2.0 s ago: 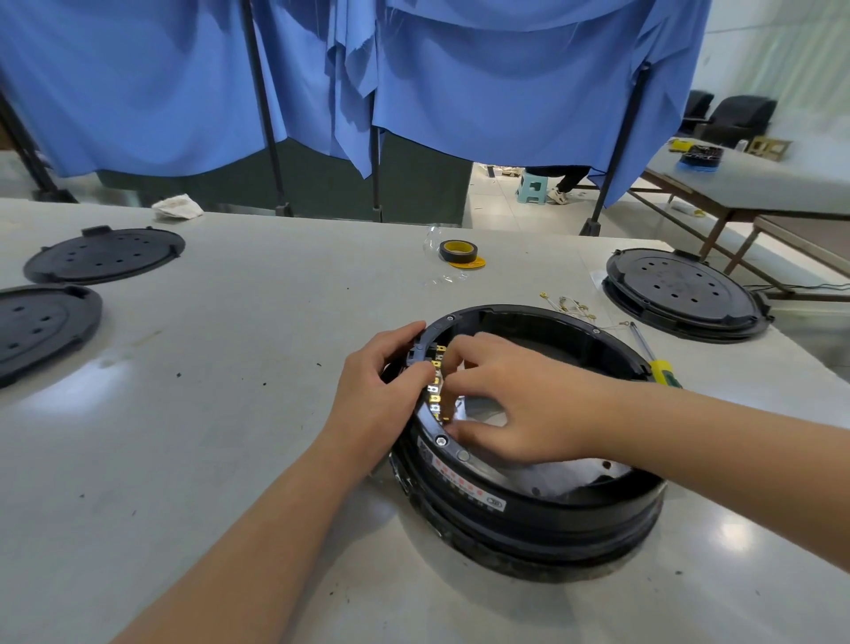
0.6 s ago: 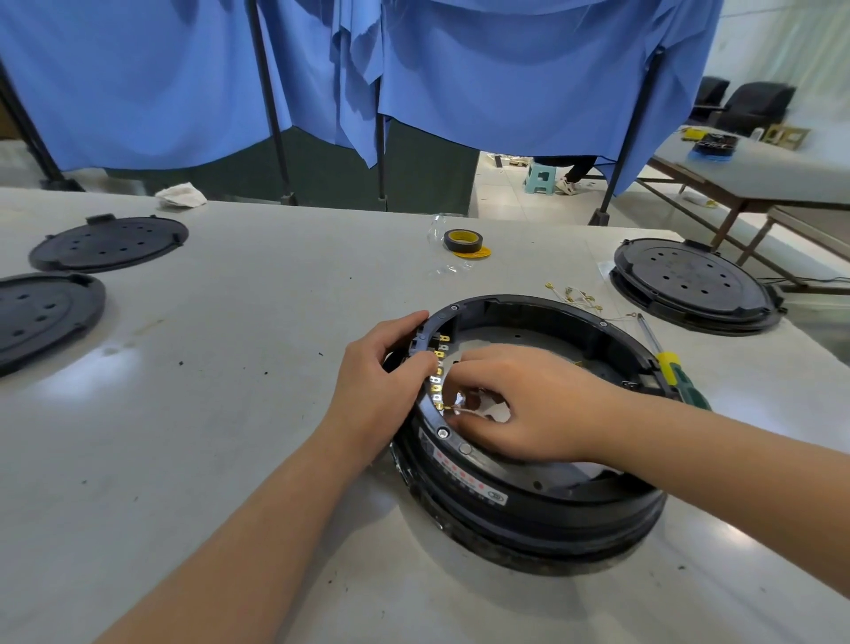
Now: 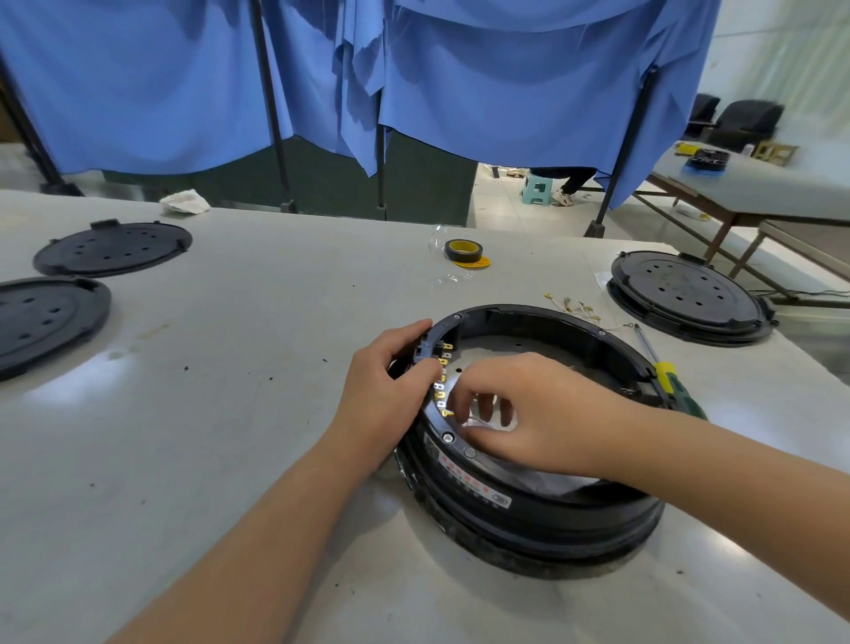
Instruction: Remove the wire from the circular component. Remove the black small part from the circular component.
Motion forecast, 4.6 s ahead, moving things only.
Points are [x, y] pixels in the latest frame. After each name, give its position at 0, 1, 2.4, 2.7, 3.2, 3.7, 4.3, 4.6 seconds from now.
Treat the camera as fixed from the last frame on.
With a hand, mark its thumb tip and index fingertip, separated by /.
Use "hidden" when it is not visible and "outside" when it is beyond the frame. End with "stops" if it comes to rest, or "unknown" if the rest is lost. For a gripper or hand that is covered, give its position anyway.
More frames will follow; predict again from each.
thin white wire with brass terminals: [475, 422] [455, 413] [486, 412] [570, 325] [627, 240] [583, 309] hidden hidden
left hand: [431, 367]/[433, 321] [434, 364]/[435, 319] [438, 361]/[427, 359] [437, 361]/[429, 357] [453, 355]/[448, 320] [501, 350]/[488, 286] [502, 346]/[494, 293] [483, 343]/[481, 299]
right hand: [450, 427]/[456, 425] [457, 412]/[455, 426] [481, 407]/[477, 408] [491, 393]/[480, 388] [580, 313]/[550, 306] [592, 295]/[577, 297] [577, 303]/[568, 308] [619, 330]/[589, 315]

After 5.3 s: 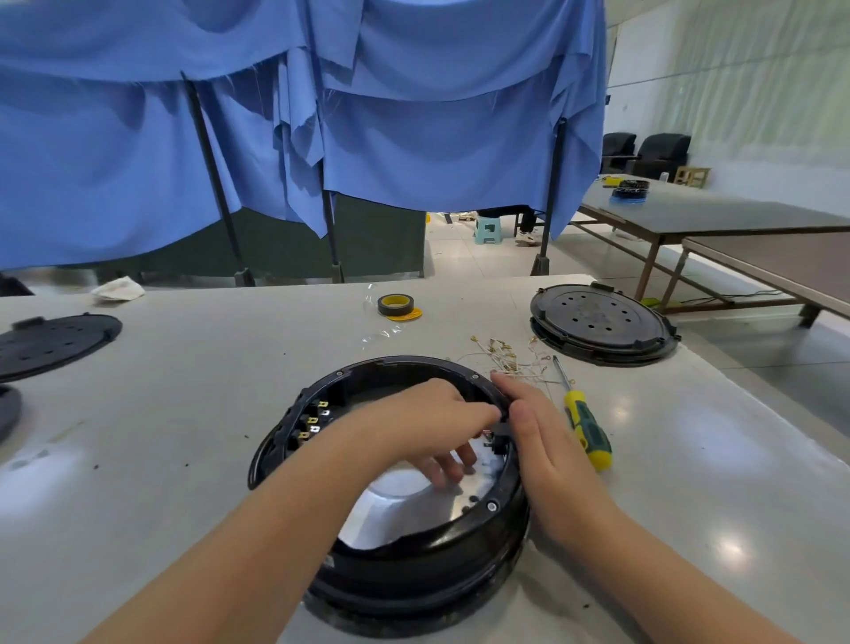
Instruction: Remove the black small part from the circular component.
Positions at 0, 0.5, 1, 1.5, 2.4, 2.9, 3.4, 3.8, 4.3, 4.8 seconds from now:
small black socket: [499, 440] [501, 438] [500, 435] [501, 433] [503, 436] [502, 437] [503, 436] [503, 433] [502, 417] [503, 411]
left hand: [500, 409]/[485, 437] [511, 404]/[497, 463] [511, 397]/[498, 456] [515, 401]/[495, 446] [522, 409]/[501, 444] [525, 406]/[500, 443] [523, 400]/[498, 441] [523, 401]/[499, 439] [527, 399]/[496, 429] [527, 387]/[484, 418]
right hand: [516, 404]/[489, 374] [517, 406]/[492, 376] [515, 408]/[490, 377] [516, 408]/[491, 378] [514, 410]/[490, 377] [513, 408]/[493, 378] [515, 408]/[491, 376] [515, 410]/[490, 377] [523, 410]/[496, 431] [503, 418]/[495, 396]

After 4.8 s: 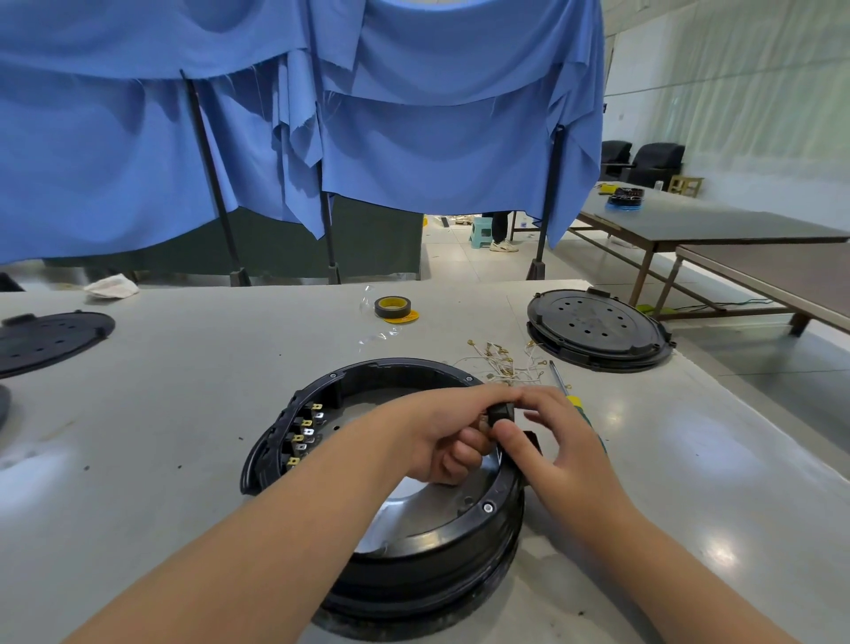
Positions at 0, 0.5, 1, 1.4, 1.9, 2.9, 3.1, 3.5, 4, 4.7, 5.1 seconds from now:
round black housing with metal plate: [386, 491] [389, 490] [392, 485] [391, 487] [394, 487] [398, 477] [429, 465] [456, 459] [447, 464] stops
small black socket: [501, 414] [498, 411] [512, 378] [526, 350] [519, 369] hidden hidden hidden hidden hidden hidden
left hand: [525, 391]/[482, 422] [474, 419]/[476, 433] [486, 475]/[481, 431] [490, 467]/[481, 430] [487, 466]/[479, 434] [346, 372]/[348, 349] [341, 374]/[345, 358] [371, 402]/[370, 374] [367, 372]/[363, 363] [369, 500]/[384, 440] [380, 520]/[384, 442]
right hand: [501, 422]/[492, 399] [496, 418]/[489, 395] [523, 347]/[494, 382] [513, 361]/[519, 341] [505, 383]/[515, 359] [481, 383]/[464, 371] [474, 360]/[455, 345] [444, 347]/[420, 341] [391, 412]/[391, 426] [395, 450]/[375, 456] [379, 457]/[400, 492]

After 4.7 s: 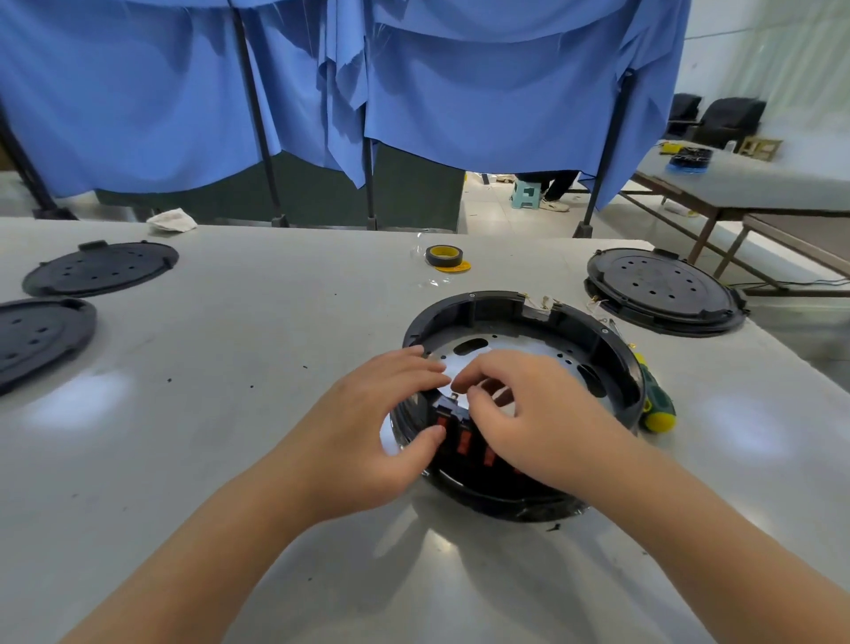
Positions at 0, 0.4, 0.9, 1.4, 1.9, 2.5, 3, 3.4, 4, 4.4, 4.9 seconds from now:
red and black rocker switch: [442, 422] [441, 425] [440, 426] [440, 429] [439, 427] [438, 427] [430, 430] [385, 391] [354, 382] stops
left hand: [443, 426]/[456, 374] [451, 447]/[455, 376] [454, 445]/[457, 372] [451, 443]/[445, 345] [451, 441]/[446, 346] [451, 441]/[441, 364] [446, 431]/[417, 443] [395, 387]/[367, 410] [357, 371]/[347, 340] [464, 439]/[467, 394] [473, 449]/[463, 401]
right hand: [468, 384]/[446, 388] [452, 388]/[474, 422] [448, 388]/[456, 415] [427, 372]/[458, 409] [417, 366]/[429, 393] [418, 369]/[435, 399] [416, 366]/[441, 436] [420, 366]/[442, 424] [446, 353]/[458, 405] [474, 386]/[478, 407] [469, 445]/[475, 407]

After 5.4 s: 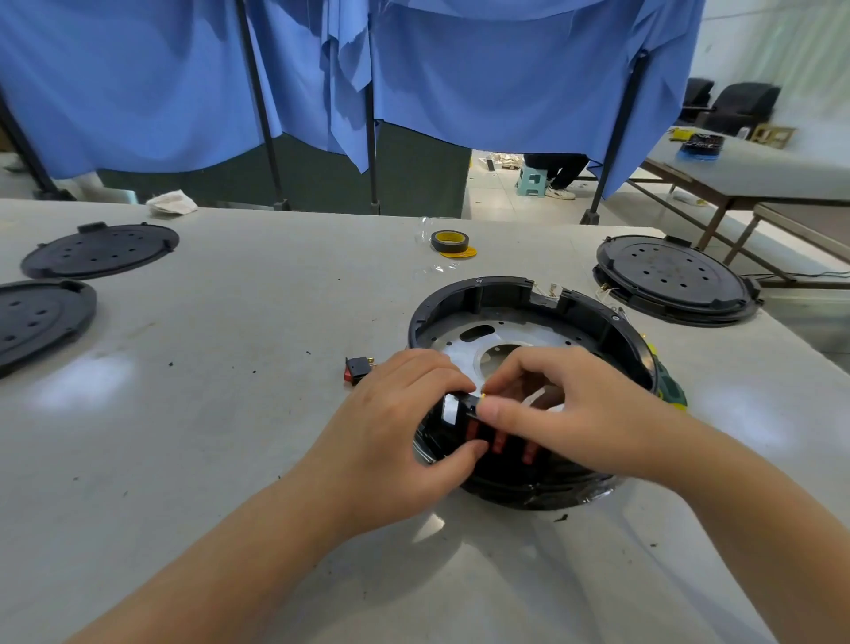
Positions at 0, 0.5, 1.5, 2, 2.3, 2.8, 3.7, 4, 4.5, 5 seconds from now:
red and black rocker switch: [473, 425] [476, 422] [477, 420] [469, 428] [468, 429] [468, 429] [467, 430] [466, 429] [467, 424] [381, 359]
left hand: [480, 437]/[473, 394] [483, 421]/[468, 403] [472, 430]/[456, 428] [486, 443]/[458, 393] [489, 444]/[458, 394] [491, 442]/[454, 394] [478, 458]/[457, 393] [484, 450]/[460, 390] [477, 428]/[437, 437] [380, 354]/[365, 381]
right hand: [473, 403]/[482, 403] [483, 377]/[485, 395] [485, 401]/[483, 409] [464, 357]/[493, 401] [470, 351]/[482, 383] [449, 357]/[489, 403] [461, 353]/[474, 383] [455, 352]/[474, 387] [452, 343]/[474, 406] [468, 326]/[478, 378]

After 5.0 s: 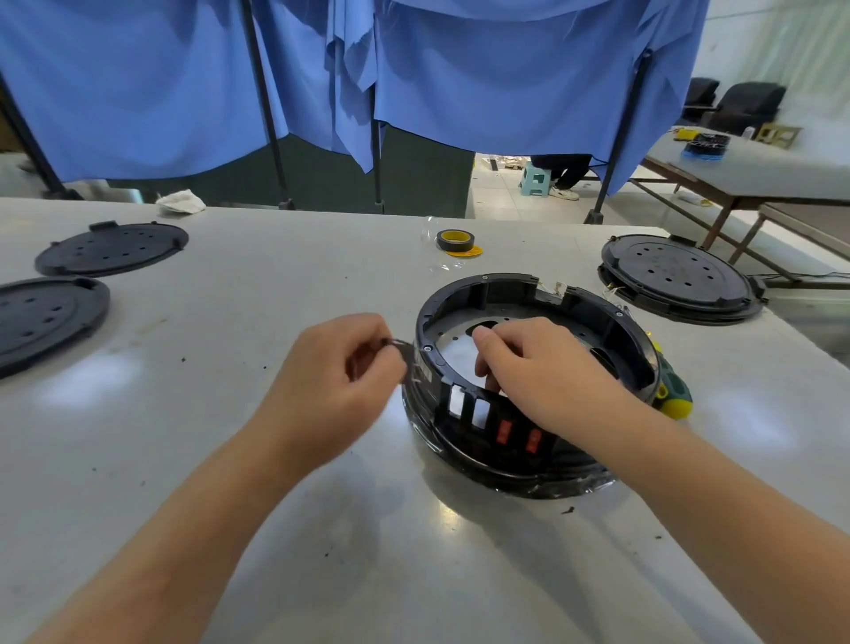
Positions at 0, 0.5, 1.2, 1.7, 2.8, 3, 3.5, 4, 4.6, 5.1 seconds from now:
red and black rocker switch: [392, 353] [335, 360] [341, 354] [341, 354] [341, 354] [341, 354] [341, 354] [341, 354] hidden hidden
red and black rocker switch: [505, 430] [505, 430] [505, 430] [493, 413] [489, 415] [490, 415] [488, 418] [491, 419] [410, 375] [340, 357]
left hand: [391, 349]/[376, 375] [325, 348]/[321, 369] [466, 385]/[462, 350] [503, 425]/[484, 387] [502, 435]/[470, 370] [501, 438]/[473, 368] [505, 428]/[476, 365] [501, 421]/[455, 426] [419, 374]/[400, 397] [343, 341]/[334, 370]
right hand: [476, 322]/[485, 374] [480, 308]/[482, 356] [501, 356]/[501, 384] [509, 364]/[514, 392] [459, 329]/[490, 395] [452, 333]/[499, 400] [453, 331]/[496, 401] [460, 323]/[504, 390] [479, 320]/[502, 377] [490, 309]/[492, 365]

